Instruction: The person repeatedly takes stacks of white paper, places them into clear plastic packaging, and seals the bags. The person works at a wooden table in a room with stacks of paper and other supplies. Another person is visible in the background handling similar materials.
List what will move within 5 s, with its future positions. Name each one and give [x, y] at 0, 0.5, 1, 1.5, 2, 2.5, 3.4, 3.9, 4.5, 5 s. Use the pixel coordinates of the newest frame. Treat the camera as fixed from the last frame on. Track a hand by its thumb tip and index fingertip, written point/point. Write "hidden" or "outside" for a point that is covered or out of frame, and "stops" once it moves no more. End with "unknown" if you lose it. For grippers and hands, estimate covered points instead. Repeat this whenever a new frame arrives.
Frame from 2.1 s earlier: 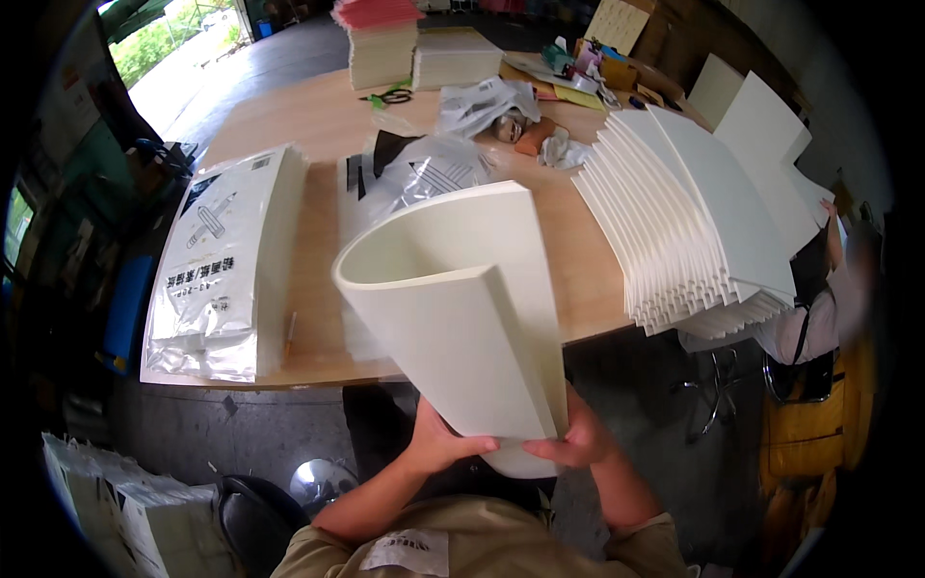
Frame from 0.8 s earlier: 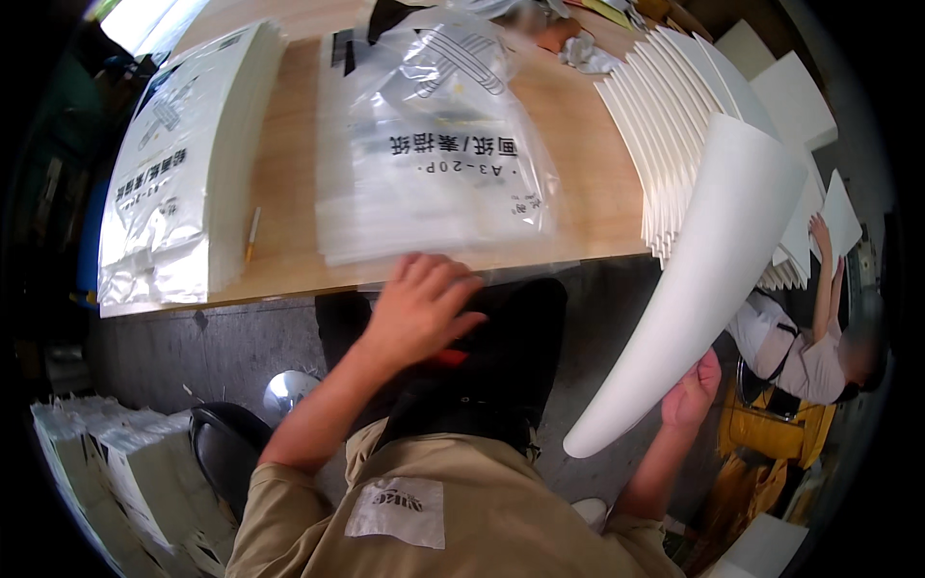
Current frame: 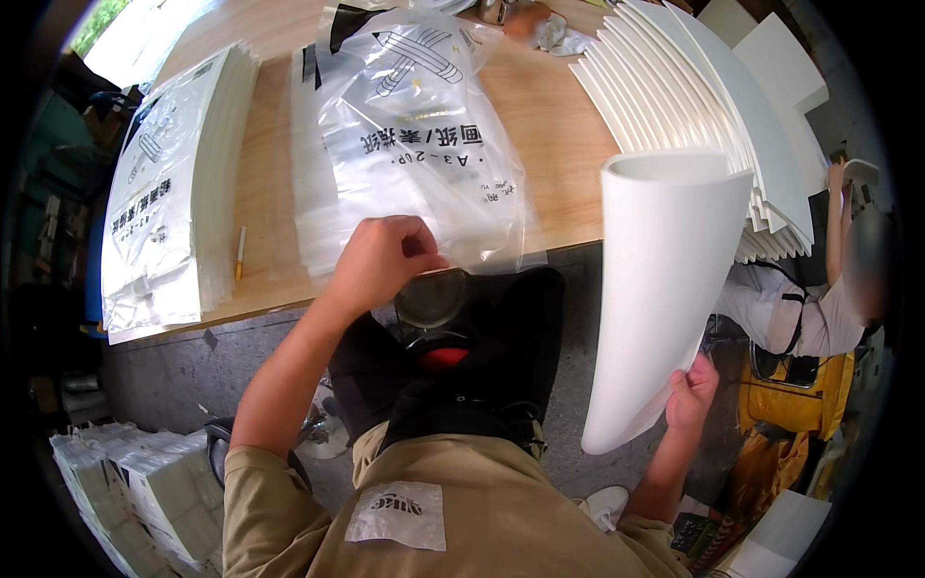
stack of white paper sheets: [662, 296] [619, 312] [586, 314] [607, 308] [576, 302] [573, 310] [558, 313] [554, 233] [564, 218] [550, 216]
clear printed plastic bag: [422, 137] [426, 131] [425, 123] [441, 129] [466, 143] [438, 134] [443, 127] [544, 149] [597, 72] [593, 134]
left hand: [437, 258]/[422, 256] [448, 248]/[443, 241] [476, 196]/[471, 184] [516, 192]/[510, 189] [558, 219]/[561, 191] [568, 228]/[575, 180] [536, 197]/[544, 168] [615, 316]/[645, 282] [542, 321]/[521, 206] [474, 252]/[480, 236]
right hand: [675, 372]/[674, 347] [654, 389]/[653, 373] [634, 404]/[642, 387] [629, 399]/[643, 385] [611, 376]/[623, 366] [607, 364]/[614, 347] [599, 365]/[593, 353] [588, 333]/[600, 318] [602, 302]/[606, 279] [585, 280]/[577, 265]

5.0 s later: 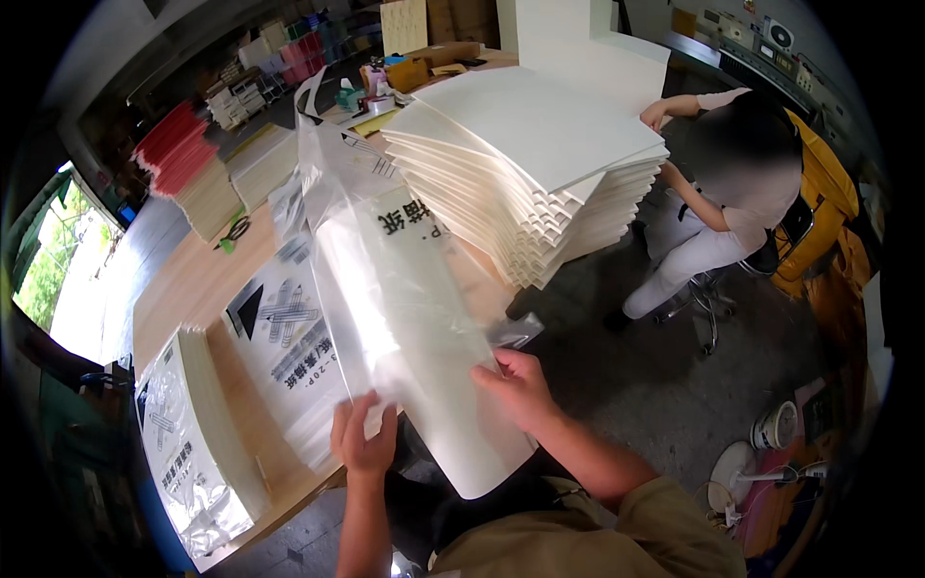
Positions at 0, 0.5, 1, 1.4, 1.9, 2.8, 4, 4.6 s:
stack of white paper sheets: [419, 347] [424, 340] [426, 325] [418, 327] [431, 332] [403, 335] [422, 346] [416, 331]
clear printed plastic bag: [402, 275] [420, 304] [425, 294] [421, 305] [431, 310] [397, 325] [419, 340] [412, 327]
left hand: [385, 404]/[372, 395] [426, 474]/[429, 474] [384, 448]/[371, 434] [378, 476]/[372, 467] [419, 474]/[420, 465] [447, 439]/[382, 403] [494, 398]/[490, 376] [484, 378]/[487, 371]
right hand: [474, 370]/[467, 362] [467, 353]/[460, 348] [450, 338]/[443, 332] [452, 329]/[459, 318] [454, 324]/[474, 330] [427, 333]/[451, 275] [495, 406]/[498, 416] [489, 417]/[483, 427]

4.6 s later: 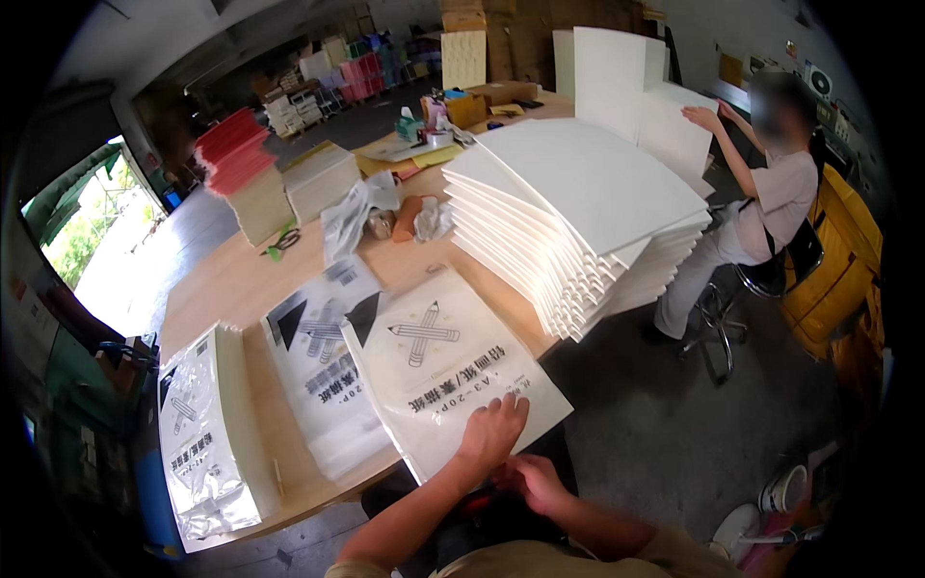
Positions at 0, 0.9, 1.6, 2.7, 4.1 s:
stack of white paper sheets: [451, 368] [450, 374] [447, 350] [443, 366] [388, 301]
clear printed plastic bag: [448, 364] [445, 369] [443, 343] [436, 360] [388, 301]
left hand: [510, 421]/[514, 414] [513, 411]/[510, 410] [396, 391]/[373, 359] [272, 282]/[284, 291] [378, 458]/[347, 438]
right hand: [509, 457]/[501, 466] [497, 436]/[494, 424] [505, 440]/[506, 416] [547, 459]/[542, 428] [450, 407]/[446, 373]

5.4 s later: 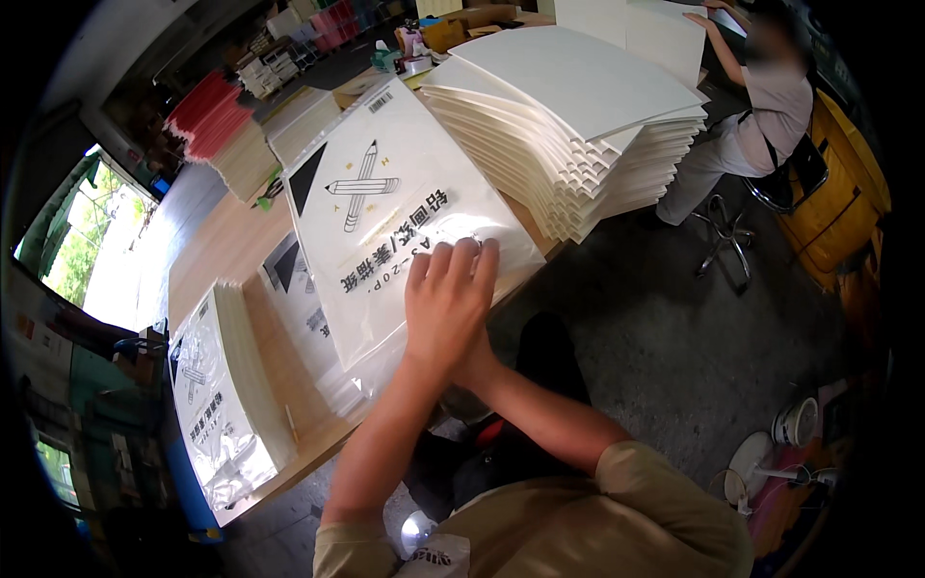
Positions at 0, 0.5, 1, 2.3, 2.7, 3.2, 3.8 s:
stack of white paper sheets: [405, 224] [401, 234] [394, 246] [400, 243] [416, 241] [412, 255] [395, 244]
clear printed plastic bag: [405, 231] [401, 240] [395, 252] [403, 249] [418, 249] [417, 262] [400, 250]
left hand: [474, 279]/[488, 248] [506, 286]/[506, 277] [501, 263]/[505, 240] [536, 310]/[534, 299] [539, 304]/[542, 291] [703, 396]/[776, 365] [515, 315]/[534, 295]
right hand: [431, 304]/[421, 305] [433, 287]/[427, 289] [420, 286]/[417, 290] [427, 291]/[429, 291] stops

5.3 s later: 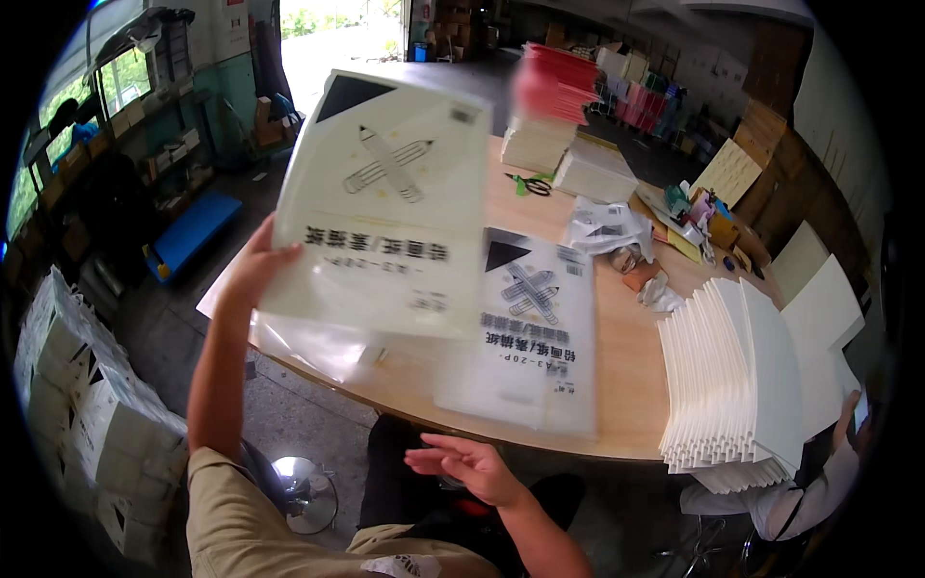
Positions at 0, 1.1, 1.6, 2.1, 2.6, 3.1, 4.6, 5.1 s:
stack of white paper sheets: [383, 210] [340, 247] [356, 237] [348, 251] stops
clear printed plastic bag: [383, 217] [337, 253] [349, 240] [346, 255] stops
stack of white paper sheets: [773, 368] [773, 368] [773, 368] [773, 368] [773, 368] [771, 385] [719, 444] [692, 443]
left hand: [304, 250]/[302, 213] [257, 255]/[252, 256] [260, 245]/[254, 239] [376, 270]/[354, 233] [482, 346]/[458, 287] [496, 386]/[495, 341] [692, 422]/[696, 406] [645, 426]/[656, 393]
right hand: [446, 457]/[426, 432] [330, 325]/[371, 298] [382, 336]/[424, 290] [784, 483]/[816, 485] [744, 426]/[791, 406] [740, 433]/[751, 423] [767, 495]/[753, 493] [738, 494]/[739, 473]

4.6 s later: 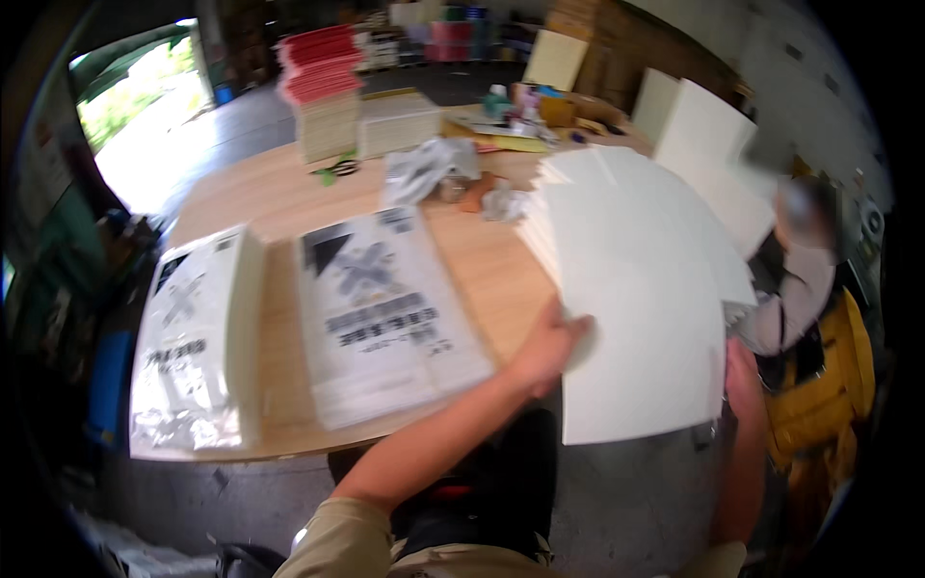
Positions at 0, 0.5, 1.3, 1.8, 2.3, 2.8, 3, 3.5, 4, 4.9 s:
stack of white paper sheets: [639, 311] [602, 329] [673, 226] [658, 241] [645, 246] stops
left hand: [578, 314]/[577, 293] [525, 346]/[522, 305] [626, 189]/[625, 176] [611, 210]/[605, 212] [499, 250]/[484, 214] [383, 432]/[384, 420] [379, 427]/[379, 418] [375, 402]/[368, 399] [380, 401]/[363, 402] [371, 350]/[367, 346]
right hand: [729, 332]/[711, 336] [689, 355]/[678, 330] [734, 235]/[729, 238] [720, 260]/[726, 247] [735, 277]/[742, 256] [471, 435]/[468, 425] [485, 441]/[483, 432] [414, 428]/[407, 410] [410, 392]/[402, 386] [437, 441]/[428, 423]

